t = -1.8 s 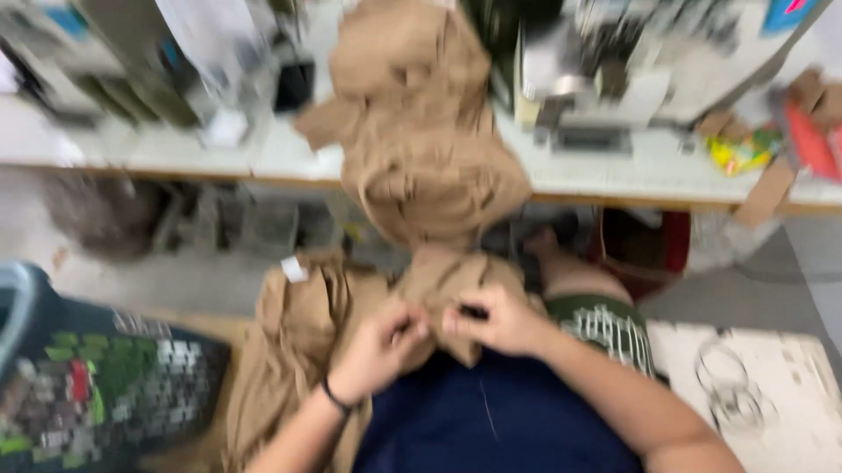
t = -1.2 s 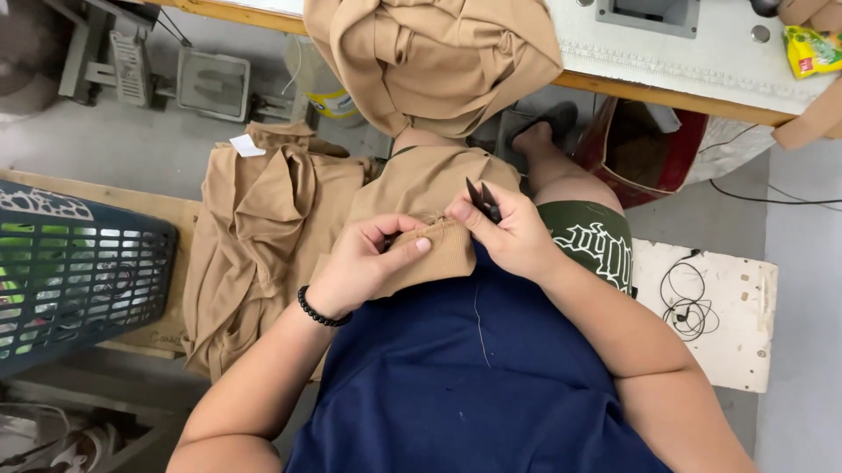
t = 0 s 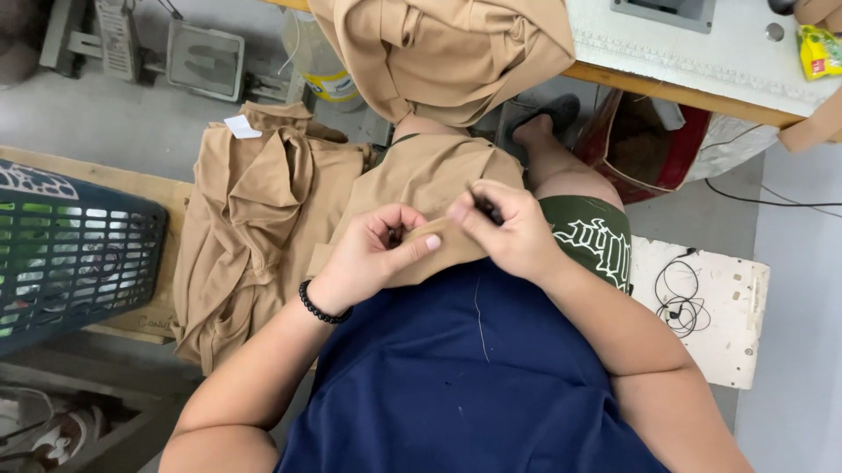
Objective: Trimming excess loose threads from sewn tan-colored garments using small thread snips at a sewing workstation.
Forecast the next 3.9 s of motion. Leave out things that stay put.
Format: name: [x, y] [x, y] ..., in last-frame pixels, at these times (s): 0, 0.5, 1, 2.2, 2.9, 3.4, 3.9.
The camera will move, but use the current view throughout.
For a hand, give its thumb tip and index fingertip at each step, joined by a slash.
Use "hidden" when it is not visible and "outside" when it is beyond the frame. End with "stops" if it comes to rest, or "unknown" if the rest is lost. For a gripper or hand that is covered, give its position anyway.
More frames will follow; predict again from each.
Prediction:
black thread snips: [485, 208] [468, 235] [469, 234] [464, 222] [526, 217] [502, 221] [490, 219]
tan garment: [424, 197] [431, 194] [435, 192] [450, 187] [440, 183] [452, 186] [429, 199]
left hand: [433, 243]/[428, 232] [431, 227]/[432, 219] [431, 231]/[432, 219] [447, 226]/[450, 221] [454, 214]/[458, 213] [446, 225]/[450, 214] [445, 241]/[456, 242]
right hand: [449, 205]/[459, 218] [455, 233]/[442, 223] [455, 232]/[443, 220] [456, 222]/[453, 255] [523, 176]/[506, 203] [471, 213]/[475, 215] [468, 223]/[463, 231]

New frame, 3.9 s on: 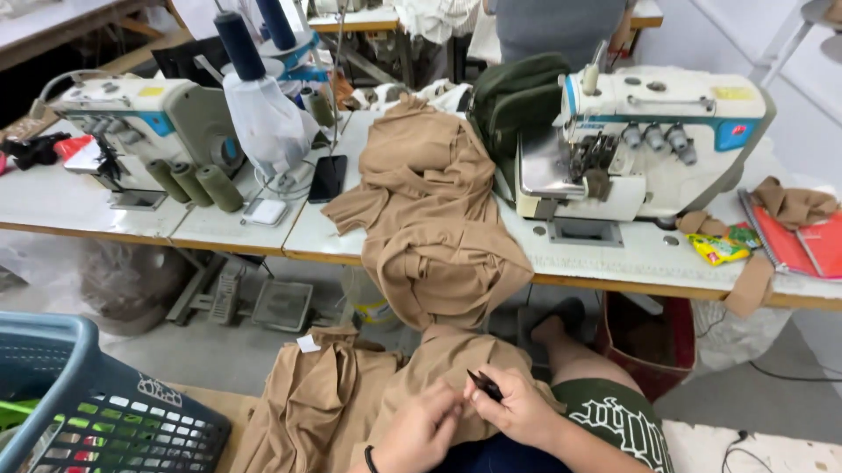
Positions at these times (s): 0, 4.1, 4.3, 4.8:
black thread snips: [485, 385] [547, 352] [542, 351] [513, 374]
tan garment: [441, 374] [460, 385] [465, 384] [446, 396]
left hand: [456, 409]/[466, 410] [431, 421]/[417, 432] [445, 404]/[445, 406] unknown
right hand: [470, 389]/[468, 397] [532, 365]/[522, 369] [501, 356]/[539, 369] [499, 360]/[525, 383]

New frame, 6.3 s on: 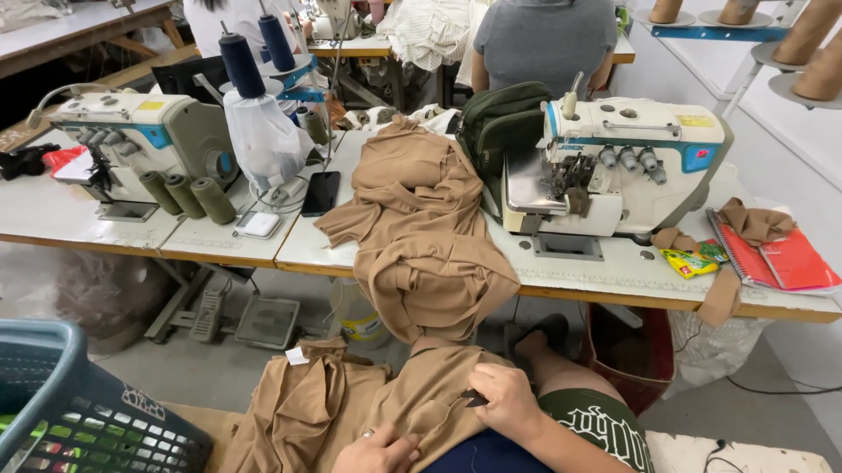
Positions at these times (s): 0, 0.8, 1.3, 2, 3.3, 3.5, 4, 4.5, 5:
black thread snips: [475, 399] [504, 350] [506, 350] [476, 348] [504, 450] [500, 427] [497, 346] [472, 395] [471, 398]
tan garment: [432, 401] [444, 385] [443, 381] [427, 379] [440, 408] [443, 408] [451, 381] [446, 370] [443, 373]
left hand: [409, 449]/[417, 445] [442, 416]/[430, 398] [424, 377]/[426, 377] [426, 382]/[427, 384] outside [454, 450]/[440, 462] [449, 403]/[449, 394] [442, 397]/[443, 388] [444, 399]/[445, 388]
right hand: [484, 389]/[491, 398] [461, 377]/[492, 371] [470, 345]/[498, 358] [441, 378]/[468, 365] outside [484, 441]/[487, 453] [490, 353]/[480, 348] [461, 395]/[450, 383] [460, 396]/[450, 384]

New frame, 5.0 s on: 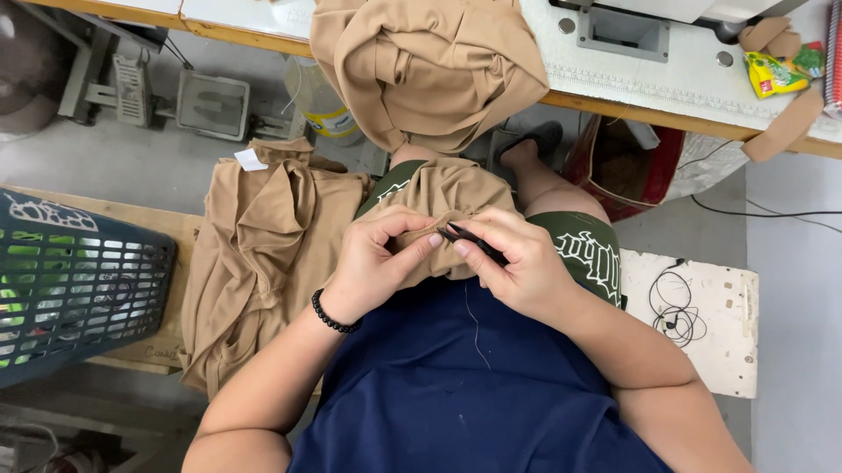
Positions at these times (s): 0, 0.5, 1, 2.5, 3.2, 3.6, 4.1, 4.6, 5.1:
black thread snips: [476, 243] [475, 239] [479, 237] [486, 217] [485, 206] [485, 223] [483, 245] [488, 241] [493, 247]
left hand: [438, 237]/[441, 225] [440, 236]/[442, 224] [445, 241]/[445, 236] [453, 249]/[463, 247] [427, 236]/[440, 215] [441, 244]/[437, 233] [438, 246]/[437, 235] [447, 250]/[446, 241] [442, 242]/[438, 235]
right hand: [462, 240]/[450, 224] [459, 237]/[449, 221] [460, 229]/[460, 241] [472, 248]/[471, 252] [452, 233]/[453, 201] [490, 221]/[469, 223] [468, 242]/[451, 227] [471, 234]/[460, 236] [478, 244]/[467, 228]

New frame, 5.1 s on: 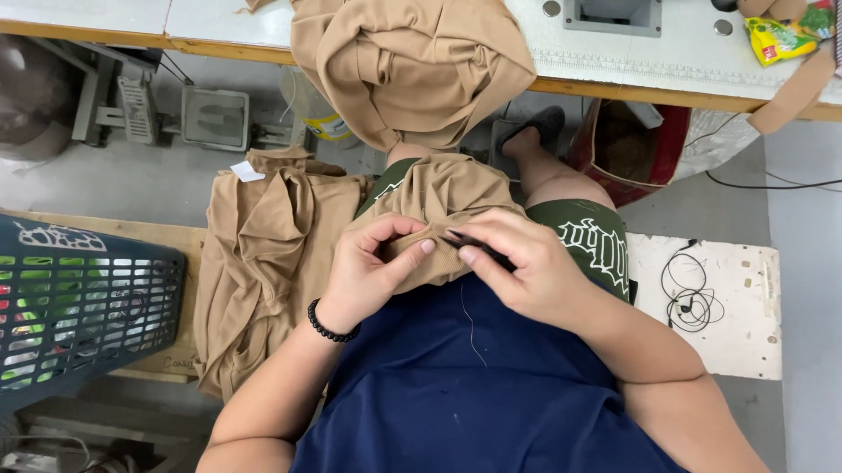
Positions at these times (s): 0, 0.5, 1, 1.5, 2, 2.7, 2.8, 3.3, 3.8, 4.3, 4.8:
black thread snips: [476, 246] [469, 246] [473, 245] [461, 236] [481, 240] [491, 220] [504, 233] [492, 219] [473, 244] [482, 234] [480, 238]
left hand: [430, 243]/[426, 236] [432, 244]/[429, 236] [430, 246]/[429, 242] [439, 244]/[436, 240] [441, 244]/[433, 240] [437, 246]/[440, 239] [437, 245]/[442, 236] [432, 244]/[426, 212] [443, 251]/[430, 220] [449, 252]/[440, 237] [452, 251]/[453, 252]
right hand: [461, 244]/[449, 229] [454, 246]/[441, 229] [451, 241]/[442, 240] [456, 238]/[456, 250] [452, 249]/[458, 227] [464, 225]/[463, 226] [469, 229]/[468, 223] [468, 220]/[465, 224] [457, 238]/[452, 228] [453, 248]/[456, 233] [466, 241]/[464, 244]

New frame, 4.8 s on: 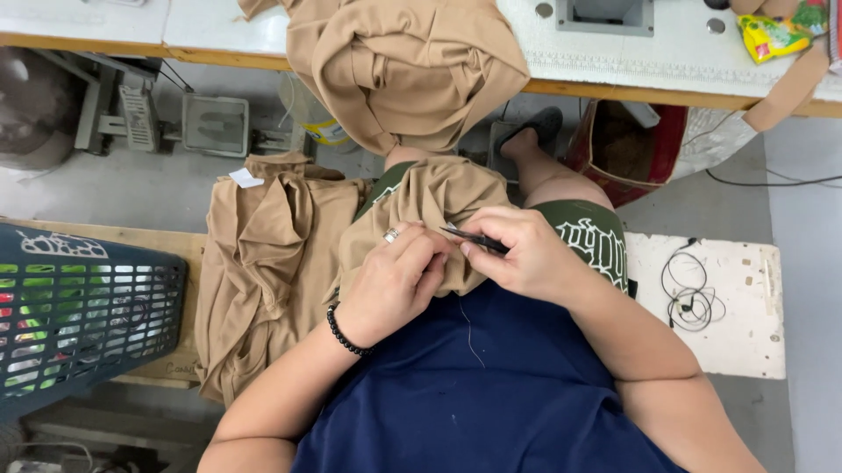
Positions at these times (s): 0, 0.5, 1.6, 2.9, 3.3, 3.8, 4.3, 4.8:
black thread snips: [476, 239] [475, 203] [515, 177] [482, 206] [466, 207] [479, 214] [464, 228] [442, 255]
tan garment: [428, 210] [432, 205] [438, 220] [400, 230] [404, 231] [399, 230] [396, 232] [399, 222]
left hand: [448, 252]/[450, 253] [430, 242]/[434, 237] [438, 273]/[395, 239] [412, 254]/[415, 242] [359, 237]/[366, 240] [375, 266]/[382, 258] [410, 258]/[416, 251] [411, 260]/[412, 253]
right hand: [462, 242]/[460, 245] [454, 238]/[457, 238] [487, 192]/[481, 209] [437, 241]/[467, 231] [431, 232]/[458, 226] [437, 254]/[468, 241] [476, 209]/[453, 204] [432, 260]/[418, 242]

